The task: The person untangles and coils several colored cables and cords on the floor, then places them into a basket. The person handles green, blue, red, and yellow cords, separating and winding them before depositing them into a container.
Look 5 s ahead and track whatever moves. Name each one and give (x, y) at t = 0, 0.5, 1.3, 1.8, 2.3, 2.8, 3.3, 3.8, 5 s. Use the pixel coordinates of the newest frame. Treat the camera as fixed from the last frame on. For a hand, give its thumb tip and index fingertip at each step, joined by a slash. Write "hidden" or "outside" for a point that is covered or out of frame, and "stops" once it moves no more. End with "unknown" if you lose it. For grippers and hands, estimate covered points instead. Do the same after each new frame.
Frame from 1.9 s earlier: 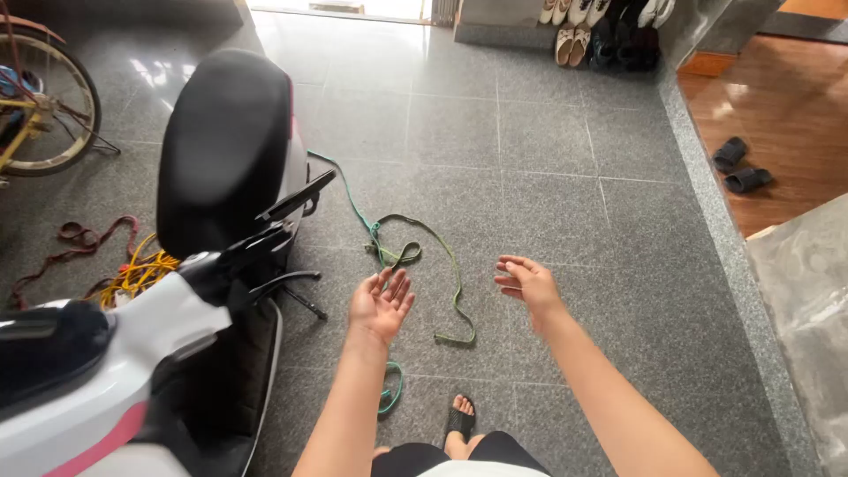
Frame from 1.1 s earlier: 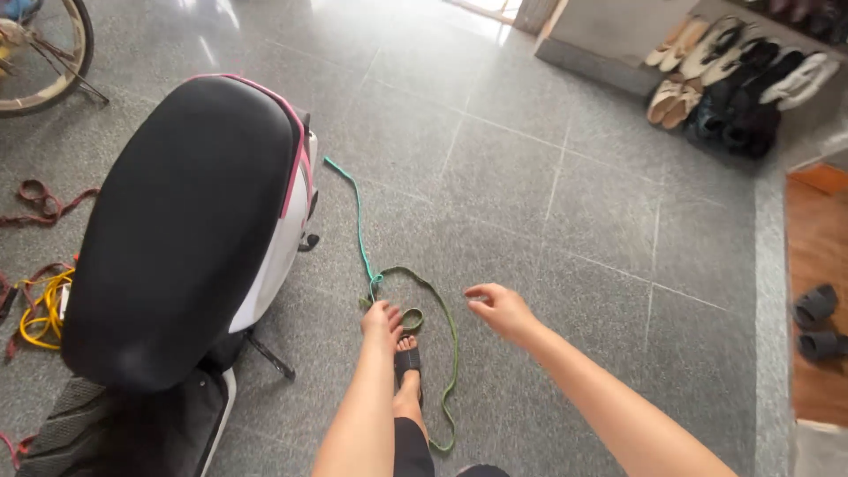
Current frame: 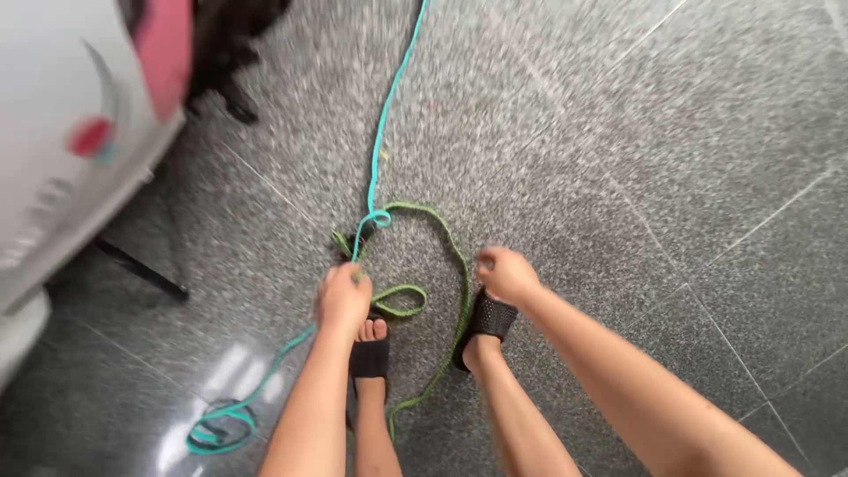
turquoise flat cord: (372, 219) (387, 216) (106, 422) hidden hidden hidden hidden hidden hidden
olive green flat cord: (444, 228) (438, 216) (298, 403) hidden hidden hidden hidden hidden hidden
left hand: (363, 279)/(358, 272) (395, 255)/(386, 244) (198, 468)/(211, 441) unknown
right hand: (478, 271)/(476, 261) (436, 246)/(444, 228) (352, 458)/(318, 427) unknown

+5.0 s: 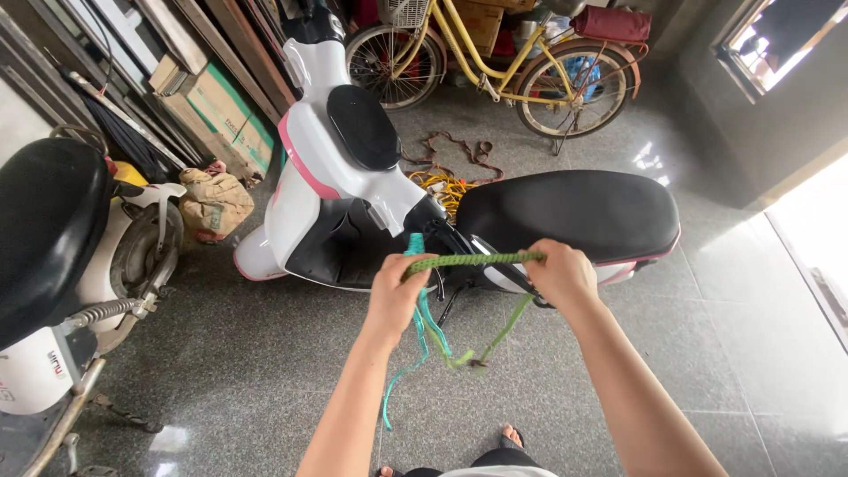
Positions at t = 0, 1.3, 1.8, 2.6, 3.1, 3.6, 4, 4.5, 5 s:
turquoise flat cord: (420, 307) (201, 340) (156, 305) (187, 82) (280, 86) (321, 81) (365, 119) (402, 197) (387, 193)
olive green flat cord: (474, 260) (65, 229) (17, 123) (89, 4) outside outside (294, 9) (354, 67) (411, 194)
left hand: (427, 269)/(435, 260) (29, 233)/(23, 206) (4, 143)/outside outside outside outside (228, 13)/(236, 17) (296, 48)/(304, 50) (291, 74)/(298, 78)
right hand: (524, 266)/(524, 260) (58, 285)/(64, 275) (18, 153)/(44, 155) (91, 31)/(104, 27) outside outside outside/(297, 4) (355, 59)/(360, 66) (341, 93)/(356, 92)

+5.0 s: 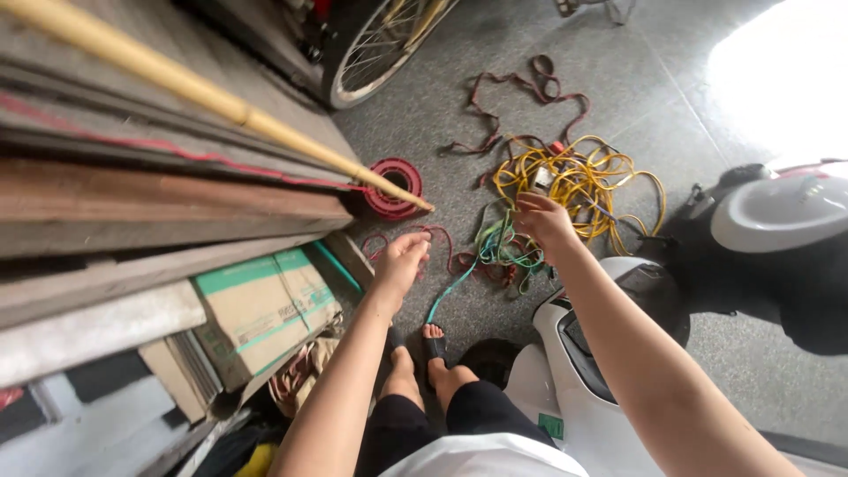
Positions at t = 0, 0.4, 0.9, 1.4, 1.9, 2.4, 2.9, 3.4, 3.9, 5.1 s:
green plastic pipe: (338, 266) (338, 266) (338, 266) (338, 266) (327, 241) (318, 253) (293, 258) (208, 244) (168, 250) (178, 236)
left hand: (425, 245)/(429, 237) (351, 292)/(355, 288) (367, 286)/(370, 285) (363, 272)/(364, 272) (361, 279)/(363, 279) (359, 278)/(350, 285) (334, 293)/(312, 286) (235, 258)/(213, 255) (158, 243)/(144, 251) (111, 254)/(98, 258)
right hand: (521, 221)/(524, 193) (411, 244)/(407, 234) (399, 256)/(398, 249) (358, 253)/(354, 240) (349, 254)/(345, 238) (347, 285)/(354, 279) (336, 287)/(337, 292) (245, 240)/(248, 260) (221, 257)/(212, 230) (230, 255)/(204, 221)

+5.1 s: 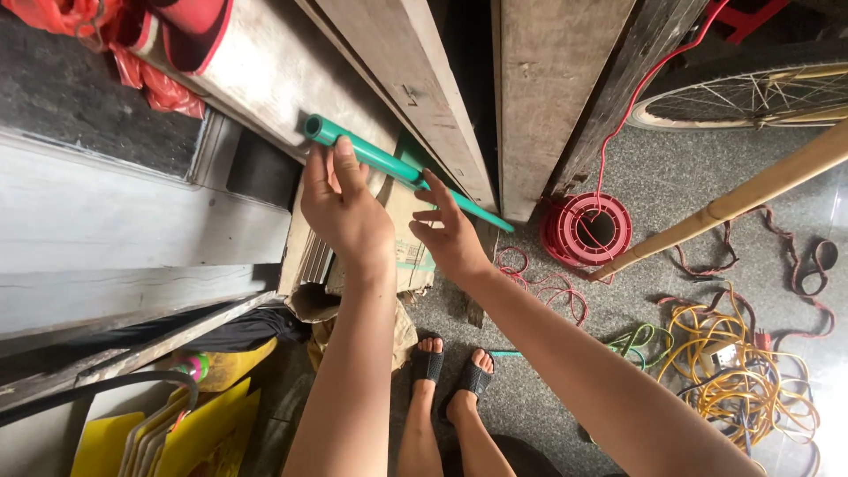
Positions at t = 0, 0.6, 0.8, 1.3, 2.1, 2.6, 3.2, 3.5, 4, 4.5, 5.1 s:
green plastic pipe: (404, 172) (410, 159) (408, 157) (398, 148) (372, 105) stops
thick black cable: (99, 386) (99, 386) (99, 386) (99, 386) (99, 386) (99, 386) (135, 263) (150, 269) (184, 244) (170, 276) (231, 275)
left hand: (345, 137)/(328, 126) (372, 132)/(356, 116) (371, 129)/(359, 116) (366, 169)/(341, 151) (308, 372)/(300, 361) (130, 432)/(115, 435) outside outside outside outside outside
right hand: (414, 228)/(428, 173) (419, 229)/(432, 165) (419, 231)/(434, 165) (417, 230)/(431, 165) (354, 316)/(341, 294) (268, 391)/(257, 365) (159, 458)/(139, 434) (152, 461)/(133, 441) (154, 462)/(135, 438) (165, 454)/(147, 435) (174, 422)/(163, 400)

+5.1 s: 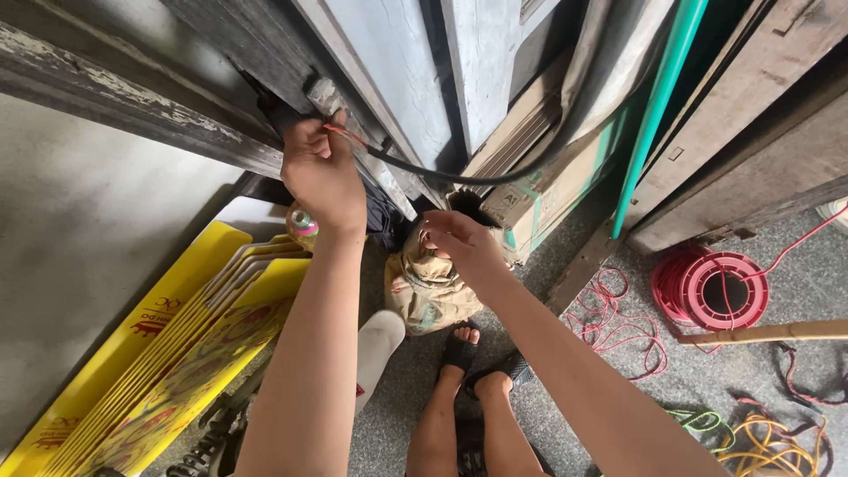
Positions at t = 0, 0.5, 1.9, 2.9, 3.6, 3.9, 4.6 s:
thick black cable: (554, 143) (530, 102) outside outside hidden hidden hidden
left hand: (337, 120)/(331, 130) (349, 130)/(345, 135) outside (413, 113)/(413, 111) unknown
right hand: (433, 233)/(426, 217) (439, 227)/(431, 211) (695, 70)/(687, 78) unknown

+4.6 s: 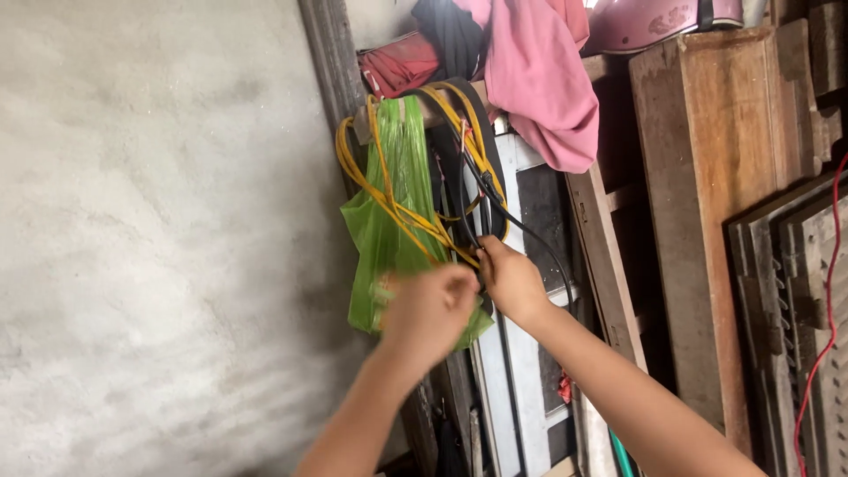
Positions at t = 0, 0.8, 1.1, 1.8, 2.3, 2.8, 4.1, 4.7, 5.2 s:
thick black cable: (530, 236) (523, 221) (515, 223) (514, 215) (524, 216) (515, 214) (519, 220) (517, 213) (514, 191)
left hand: (474, 291)/(476, 277) (395, 185)/(396, 181) (402, 186)/(401, 182) (408, 181)/(406, 179) (408, 183)/(406, 177) (392, 77)/(393, 72) (414, 87)/(405, 83) (410, 91)/(408, 93) (436, 16)/(437, 18)
right hand: (482, 254)/(479, 250) (443, 227)/(443, 223) (445, 224)/(442, 225) (433, 211)/(432, 210) (438, 209)/(443, 202) (430, 172)/(431, 167) (431, 184)/(424, 178) (442, 181)/(438, 172) (455, 180)/(451, 145)

